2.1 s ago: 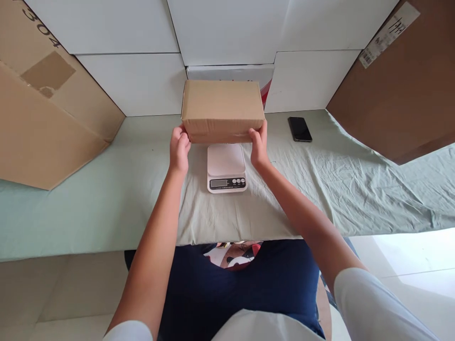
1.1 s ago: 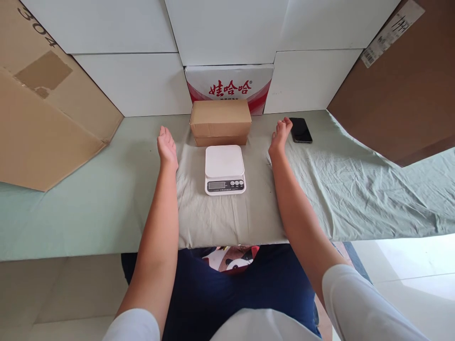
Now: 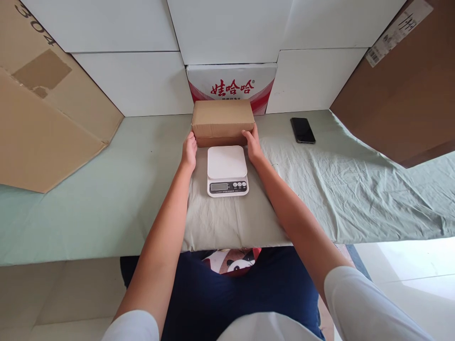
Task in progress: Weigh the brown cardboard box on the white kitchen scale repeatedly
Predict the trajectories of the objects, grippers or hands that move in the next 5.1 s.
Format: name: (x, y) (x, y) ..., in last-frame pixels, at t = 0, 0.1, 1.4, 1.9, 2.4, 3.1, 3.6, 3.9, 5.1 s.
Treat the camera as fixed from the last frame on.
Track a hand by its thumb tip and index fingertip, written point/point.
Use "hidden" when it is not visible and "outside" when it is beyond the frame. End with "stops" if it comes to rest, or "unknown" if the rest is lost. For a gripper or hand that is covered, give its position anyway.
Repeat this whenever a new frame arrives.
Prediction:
small brown cardboard box: (223, 123) (223, 123) (223, 123) (223, 123) (221, 116) (227, 142) stops
left hand: (196, 135)/(200, 127) (196, 134)/(200, 127) (190, 132)/(196, 126) (190, 135)/(195, 127) (187, 132)/(190, 121) (185, 177)/(195, 155) (184, 176)/(195, 157) (184, 175)/(195, 155) (164, 173)/(172, 151)
right hand: (242, 130)/(244, 117) (242, 130)/(245, 117) (240, 132)/(245, 118) (240, 133)/(246, 119) (241, 126)/(246, 109) (252, 171)/(262, 140) (253, 168)/(262, 140) (253, 168)/(258, 141) (278, 156)/(278, 142)

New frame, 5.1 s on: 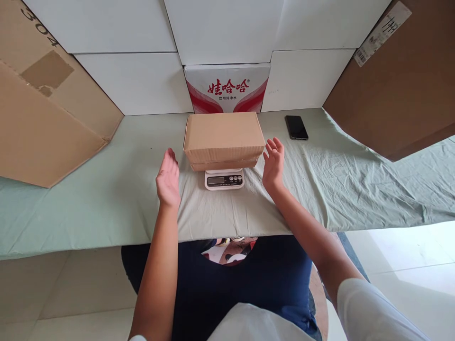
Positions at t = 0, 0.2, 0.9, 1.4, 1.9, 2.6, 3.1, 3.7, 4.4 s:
left hand: (164, 166)/(171, 147) (166, 166)/(174, 147) (174, 165)/(180, 149) (173, 164)/(179, 148) (173, 165)/(180, 148) (177, 164)/(183, 148) (178, 164)/(185, 148) (178, 166)/(182, 147) (182, 167)/(185, 148)
right hand: (271, 150)/(272, 138) (270, 150)/(271, 139) (269, 149)/(268, 140) (265, 150)/(264, 142) (262, 149)/(261, 143) (260, 150)/(258, 148) (260, 150)/(258, 149) (264, 147)/(260, 148) (266, 147)/(260, 145)

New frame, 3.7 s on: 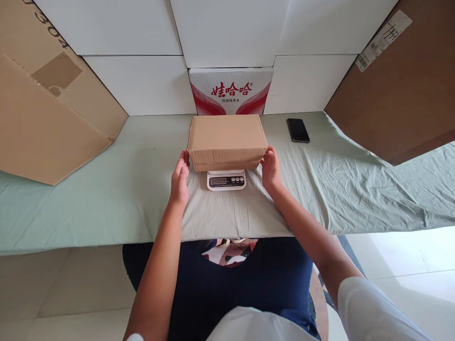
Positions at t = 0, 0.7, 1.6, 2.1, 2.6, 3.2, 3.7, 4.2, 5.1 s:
small brown cardboard box: (227, 143) (227, 143) (226, 130) (221, 120) (223, 123) stops
left hand: (181, 166)/(185, 148) (185, 167)/(188, 149) (183, 150)/(195, 142) (191, 127)/(196, 130) (175, 122)/(185, 122) (164, 126)/(172, 124) (181, 128)/(188, 124) (188, 128)/(193, 125) (193, 127)/(198, 125)
right hand: (266, 149)/(262, 150) (268, 149)/(262, 147) (261, 139)/(256, 130) (245, 124)/(243, 114) (257, 121)/(257, 116) (270, 125)/(269, 122) (268, 125)/(265, 124) (267, 123)/(263, 124) unknown

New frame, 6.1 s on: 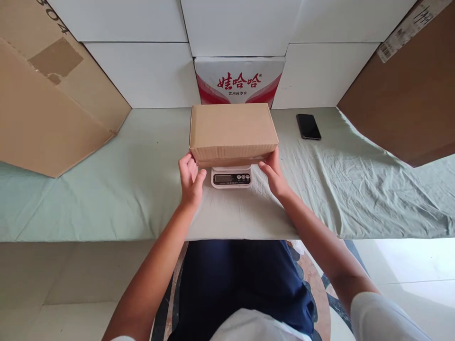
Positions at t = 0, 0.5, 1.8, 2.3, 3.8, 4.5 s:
left hand: (202, 168)/(192, 152) (183, 164)/(196, 143) (166, 159)/(185, 139) (169, 161)/(195, 141) (176, 163)/(197, 144) (178, 163)/(196, 143)
right hand: (257, 162)/(261, 135) (258, 161)/(259, 138) (291, 149)/(290, 133) (286, 148)/(281, 137) (274, 149)/(271, 139) (275, 149)/(269, 139)

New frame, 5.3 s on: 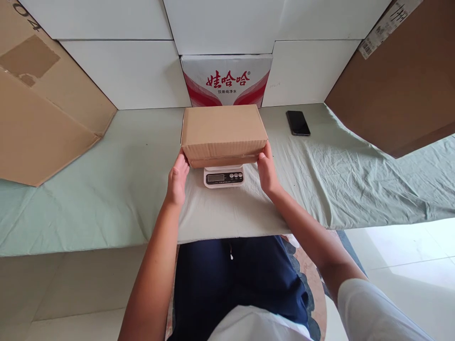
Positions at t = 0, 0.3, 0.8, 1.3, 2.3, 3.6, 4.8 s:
small brown cardboard box: (224, 136) (224, 137) (223, 103) (216, 109) (220, 115) stops
left hand: (173, 167)/(192, 145) (177, 167)/(195, 145) (170, 119)/(192, 111) (178, 114)/(188, 110) (169, 121)/(178, 114) (182, 116)/(191, 113) (183, 116)/(194, 113)

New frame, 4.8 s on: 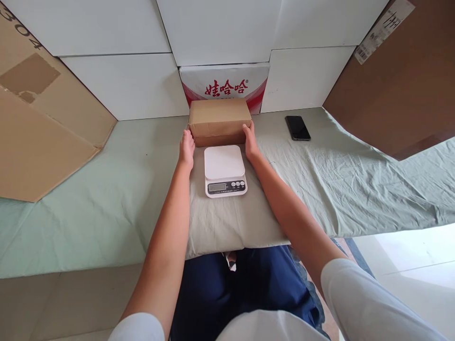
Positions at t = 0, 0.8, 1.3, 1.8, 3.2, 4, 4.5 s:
small brown cardboard box: (220, 122) (221, 123) (222, 128) (223, 144) stops
left hand: (182, 125)/(193, 122) (181, 125)/(193, 121) (169, 159)/(186, 134) (176, 178)/(187, 152) (171, 178)/(176, 150) (182, 177)/(194, 153) (174, 179)/(186, 151)
right hand: (243, 123)/(242, 115) (243, 124)/(243, 116) (250, 152)/(256, 123) (254, 164)/(257, 136) (264, 158)/(270, 135) (260, 159)/(260, 134) (270, 155)/(269, 133)

